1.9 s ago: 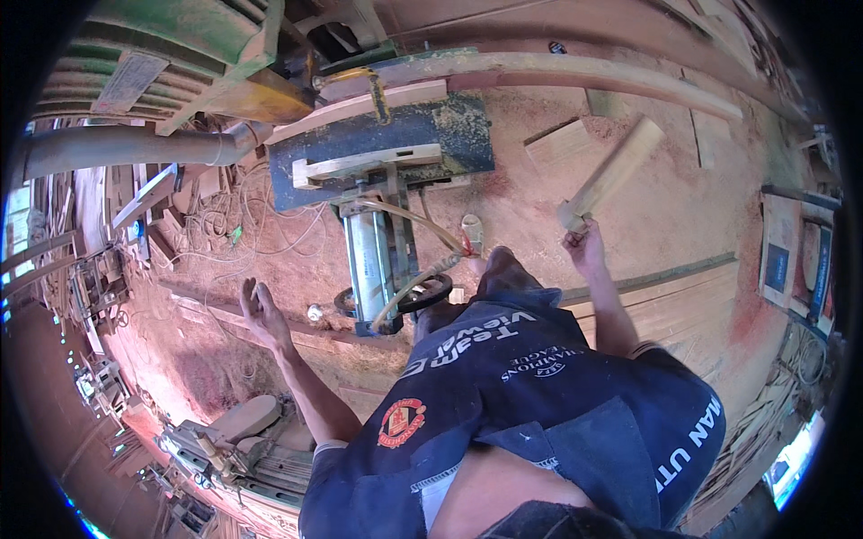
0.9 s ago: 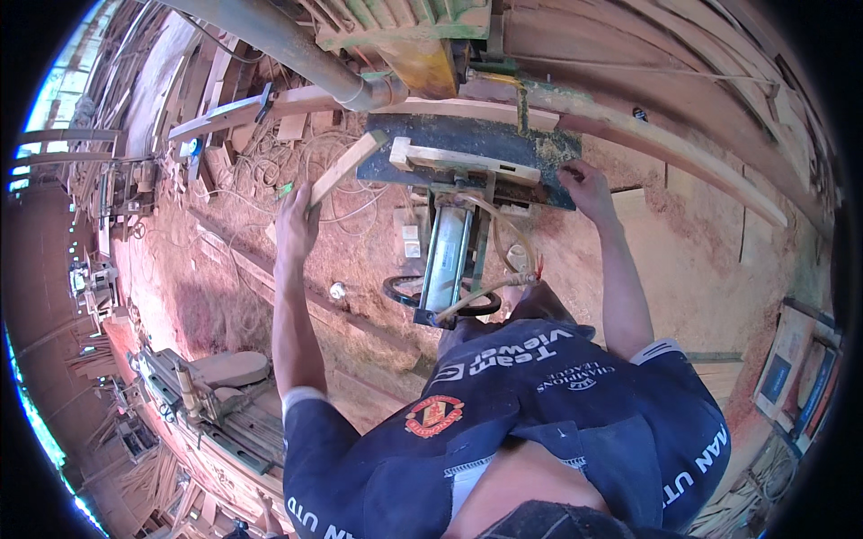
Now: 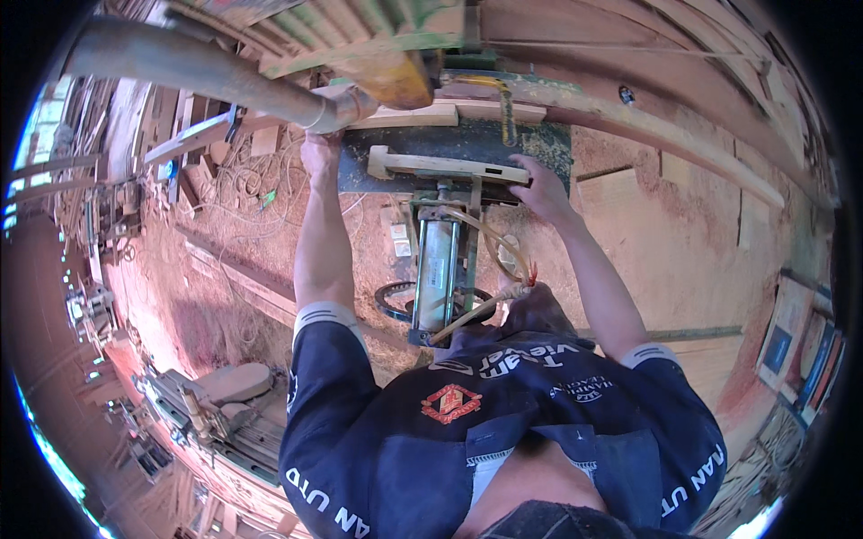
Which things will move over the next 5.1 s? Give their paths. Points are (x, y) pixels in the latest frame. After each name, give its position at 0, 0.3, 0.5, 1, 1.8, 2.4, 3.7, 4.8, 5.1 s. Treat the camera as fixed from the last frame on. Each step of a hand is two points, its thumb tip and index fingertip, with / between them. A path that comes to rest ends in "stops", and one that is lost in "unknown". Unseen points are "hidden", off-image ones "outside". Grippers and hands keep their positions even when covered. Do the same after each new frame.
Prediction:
curved wooden piece with tenon: (394, 117) (407, 117) (412, 117) (412, 117) (404, 115) (408, 116) (431, 108) (424, 115) (424, 115)
curved wooden piece with mortise slots: (448, 167) (521, 163) (601, 170) (639, 222) (584, 181) (480, 138) (437, 123) (424, 129) (424, 129)
left hand: (344, 127)/(320, 123) (337, 135)/(312, 126) (339, 140)/(321, 131) (614, 249)/(617, 217) (345, 125)/(335, 119) (360, 121)/(358, 115) (358, 109)/(351, 117) (367, 383)/(366, 389) (378, 359)/(376, 359)
right hand: (512, 190)/(513, 164) (583, 192)/(583, 174) (658, 206)/(662, 190) (619, 239)/(633, 203) (619, 224)/(632, 215) (531, 158)/(544, 134) (492, 140)/(520, 142) (518, 221)/(512, 216) (514, 222)/(509, 217)

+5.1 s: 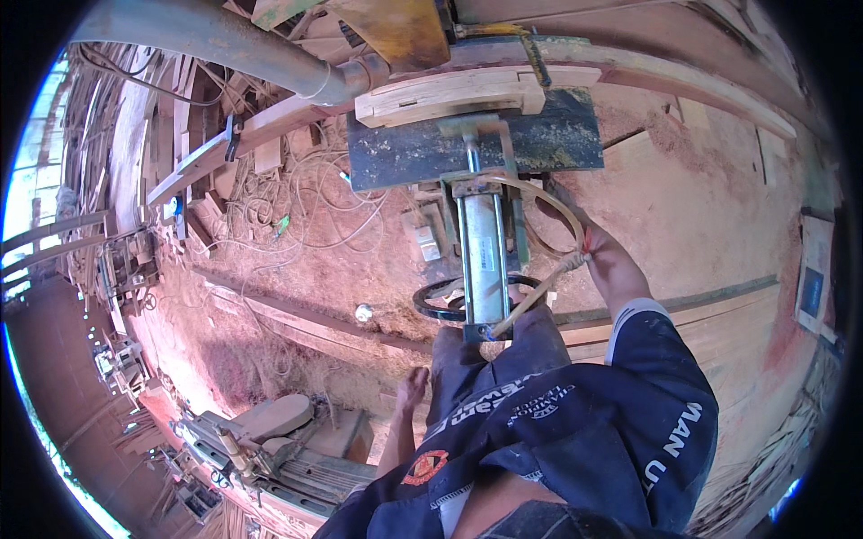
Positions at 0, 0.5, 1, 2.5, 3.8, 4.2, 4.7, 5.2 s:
black machine handwheel: (479, 296) (483, 290) (482, 297) (490, 303) stops
left hand: (426, 370)/(423, 370) (484, 339)/(483, 312) (479, 341)/(483, 328) (472, 307)/(470, 300) (473, 314)/(462, 310) (471, 316)/(471, 301) stops
right hand: (548, 199)/(540, 196) (549, 296)/(556, 273) (532, 288)/(534, 284) (532, 309)/(535, 282) stops

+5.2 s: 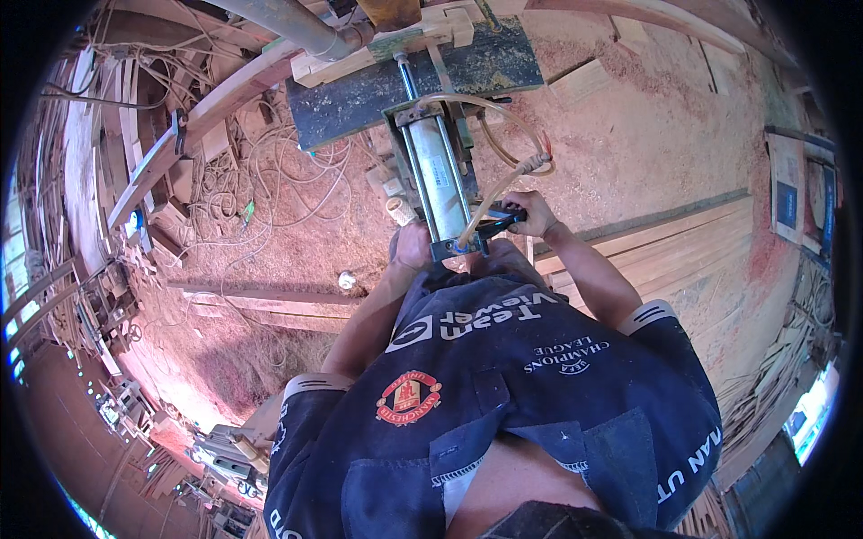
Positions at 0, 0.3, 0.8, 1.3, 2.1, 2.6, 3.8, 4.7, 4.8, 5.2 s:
black machine handwheel: (464, 232) (463, 231) (463, 228) (463, 227) (465, 228) (462, 233) (467, 244) (464, 253) (464, 252) (460, 241)
left hand: (444, 243)/(440, 234) (443, 247)/(440, 232) (443, 247)/(441, 231) (443, 246)/(440, 229) (437, 243)/(434, 234) (443, 247)/(442, 229) (408, 233)/(428, 230) (422, 242)/(433, 241) (424, 237)/(435, 236) (440, 243)/(442, 234)
right hand: (503, 233)/(506, 206) (504, 229)/(506, 206) (503, 229)/(507, 205) (500, 231)/(506, 206) (499, 231)/(507, 208) (499, 237)/(505, 210) (510, 249)/(492, 242) (507, 299)/(493, 273) (503, 293)/(489, 272) (498, 264)/(494, 240)

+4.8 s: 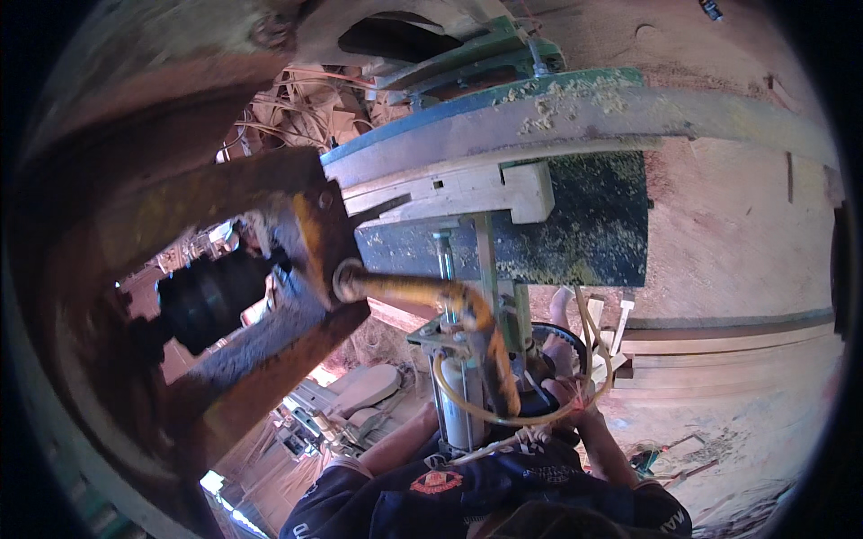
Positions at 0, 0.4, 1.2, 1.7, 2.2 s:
left hand: (475, 375)/(492, 366) (489, 383)/(499, 367) (502, 364)/(497, 354) (501, 362)/(494, 352) (503, 370)/(493, 357)
right hand: (550, 409)/(551, 379) (539, 409)/(548, 381) (538, 386)/(562, 362) stops

